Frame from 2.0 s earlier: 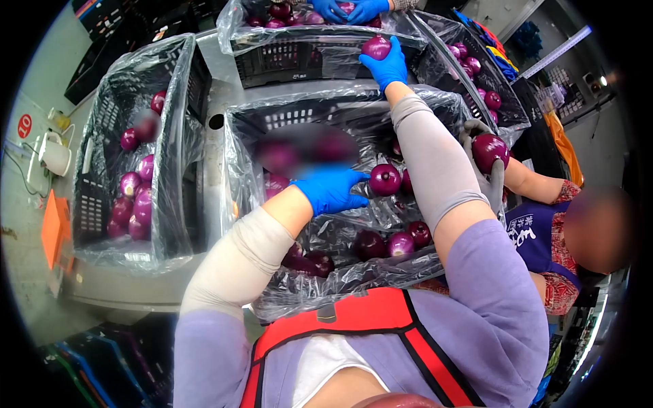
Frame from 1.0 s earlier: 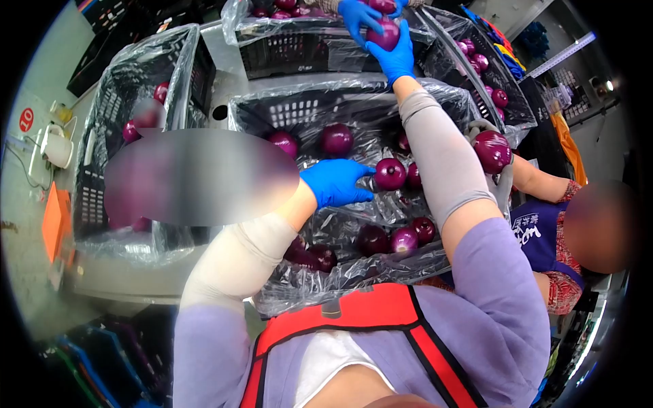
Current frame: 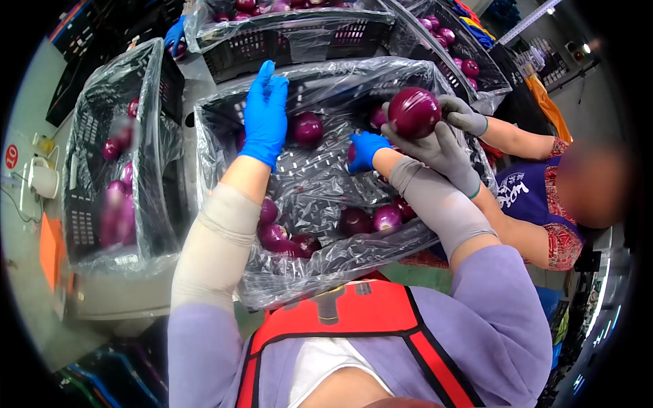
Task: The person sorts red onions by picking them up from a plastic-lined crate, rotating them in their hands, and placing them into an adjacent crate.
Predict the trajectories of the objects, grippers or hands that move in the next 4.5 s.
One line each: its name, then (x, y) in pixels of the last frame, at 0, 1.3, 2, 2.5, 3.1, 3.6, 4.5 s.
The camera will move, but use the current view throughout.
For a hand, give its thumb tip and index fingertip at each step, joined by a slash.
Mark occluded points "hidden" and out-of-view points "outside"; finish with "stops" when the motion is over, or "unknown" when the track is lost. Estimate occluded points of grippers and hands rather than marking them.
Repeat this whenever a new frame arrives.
large purple onion: (356, 154) (354, 124) (377, 103) (383, 98) stops
dark red onion: (414, 112) (321, 92) (317, 104) (316, 99) (315, 100) (301, 105) (285, 88)
left hand: (283, 81)/(269, 65) (306, 96)/(317, 73) (334, 136)/(311, 64) (310, 99)/(316, 77) (270, 77)/(323, 89) (277, 85)/(318, 83) (257, 79)/(317, 79)
right hand: (351, 171)/(351, 138) (350, 118)/(350, 97) (412, 91)/(369, 86) (422, 90)/(370, 83) stops

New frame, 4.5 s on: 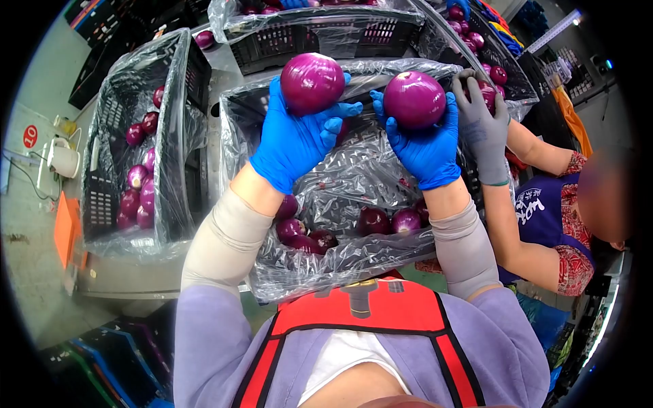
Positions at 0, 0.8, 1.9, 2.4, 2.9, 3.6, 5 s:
dark red onion: (312, 84) (328, 85) (326, 85) (328, 83) (332, 92) (310, 85) (214, 73)
left hand: (283, 74)/(344, 78) (293, 77)/(322, 68) (280, 72)/(330, 75) (284, 73)/(330, 74) (294, 74)/(338, 74) (284, 70)/(351, 77) (188, 76)/(208, 65)

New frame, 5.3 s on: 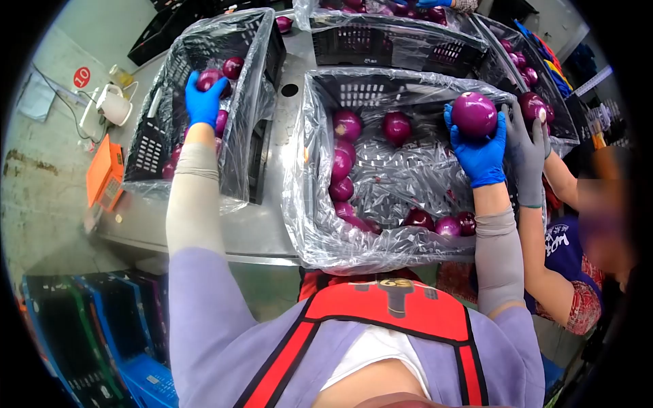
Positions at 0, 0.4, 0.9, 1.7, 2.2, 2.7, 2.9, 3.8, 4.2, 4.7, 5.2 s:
large purple onion: (473, 115) (464, 118) (463, 116) (470, 119) (452, 109) (451, 116) (455, 112) (457, 113) (451, 109) (438, 106) (436, 102)
left hand: (226, 80)/(199, 72) (217, 108)/(218, 104) (217, 89)/(197, 78) (440, 88)/(454, 108) (462, 139)/(442, 69) (460, 152)/(447, 66) (460, 132)/(428, 72) (424, 77)/(457, 109) (428, 82)/(451, 95) (414, 79)/(448, 89) (412, 73)/(441, 88)
right hand: (500, 111)/(466, 98) (493, 113)/(460, 101) (494, 111)/(461, 99) (462, 146)/(497, 97) (490, 123)/(494, 90) (479, 112)/(447, 101) (478, 112)/(454, 99) (440, 142)/(491, 96) (441, 144)/(487, 92) unknown

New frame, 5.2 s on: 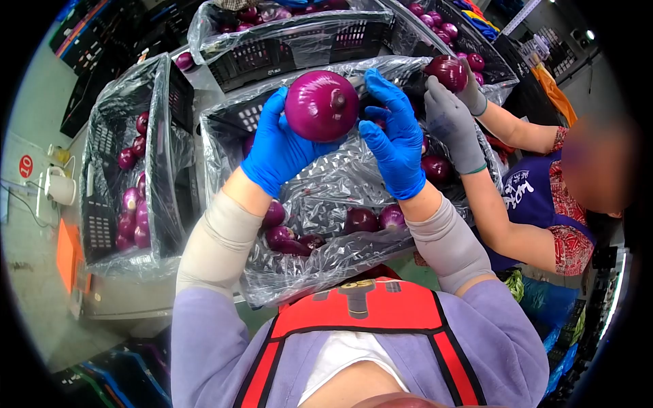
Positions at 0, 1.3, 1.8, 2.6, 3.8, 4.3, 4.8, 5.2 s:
large purple onion: (320, 106) (338, 113) (340, 113) (326, 118) (324, 121) (327, 119) (331, 115) (371, 92)
left hand: (280, 88)/(326, 87) (355, 147)/(321, 70) (321, 114)/(321, 79) (285, 88)/(338, 96) (282, 88)/(326, 88) (288, 88)/(328, 85) (283, 88)/(332, 95) (326, 112)/(330, 109)
right hand: (356, 129)/(372, 81) (375, 103)/(340, 98) (377, 106)/(346, 92) (331, 153)/(366, 79) unknown

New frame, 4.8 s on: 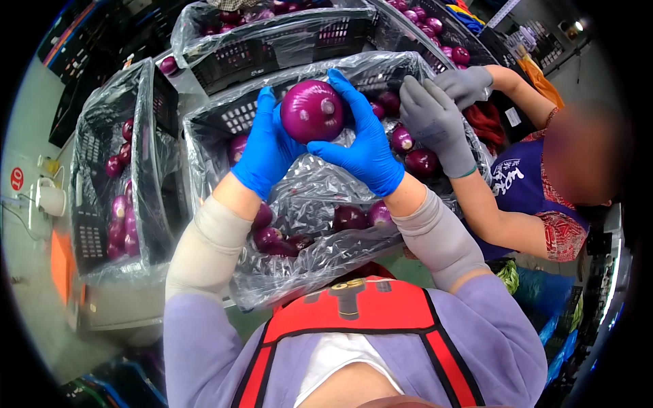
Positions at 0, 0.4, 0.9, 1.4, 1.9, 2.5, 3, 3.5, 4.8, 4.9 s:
large purple onion: (312, 112) (352, 87) (401, 66) (460, 17) (456, 36) hidden hidden hidden hidden hidden
purple onion with pale root end: hidden hidden hidden hidden hidden hidden (257, 166) (252, 181) (290, 99) (293, 103)
left hand: (263, 87)/(313, 92) (307, 109)/(312, 107) (325, 166)/(322, 146) (328, 171)/(328, 149) (322, 166)/(323, 143) (322, 165)/(321, 141) (272, 92)/(265, 79) (232, 76)/(241, 64) (258, 83)/(292, 77) (260, 83)/(299, 81)
right hand: (314, 145)/(334, 77) (389, 84)/(337, 85) (430, 71)/(371, 61) (494, 24)/(448, 1) (456, 25)/(464, 29) (452, 70)/(457, 57) (388, 22)/outside (272, 189)/(243, 173) (332, 120)/(343, 69) (337, 113)/(341, 74)

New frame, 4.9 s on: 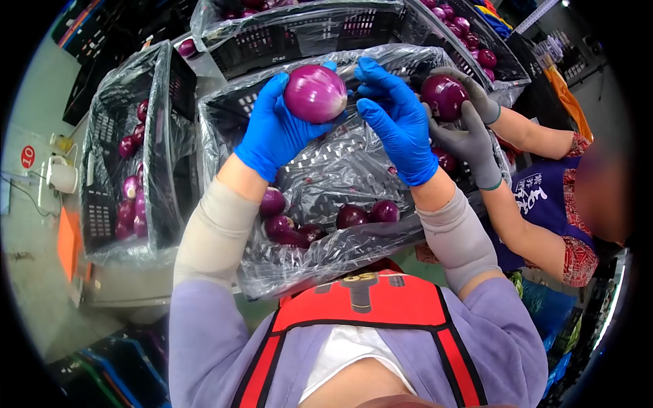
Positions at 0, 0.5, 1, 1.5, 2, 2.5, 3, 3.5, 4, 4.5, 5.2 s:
purple onion with pale root end: (314, 94) (311, 87) (345, 94) (329, 87) (335, 95) (334, 99) (359, 84) (350, 84) (455, 60) (488, 57) (481, 57)
left hand: (280, 71)/(321, 71) (278, 69)/(324, 75) (302, 75)/(342, 94) (332, 103)/(320, 61) (314, 83)/(337, 80) (299, 72)/(335, 87) (348, 120)/(325, 52) (331, 104)/(321, 57) (309, 86)/(284, 50) (305, 89)/(281, 55) (298, 88)/(273, 60)
right hand: (360, 108)/(366, 68) (355, 119)/(354, 108) (349, 107)/(350, 68) (367, 94)/(364, 69) (375, 85)/(374, 66) (339, 123)/(345, 63) (397, 77)/(350, 68) (392, 75)/(342, 74) outside (485, 60)/(494, 48) (479, 65)/(479, 57)

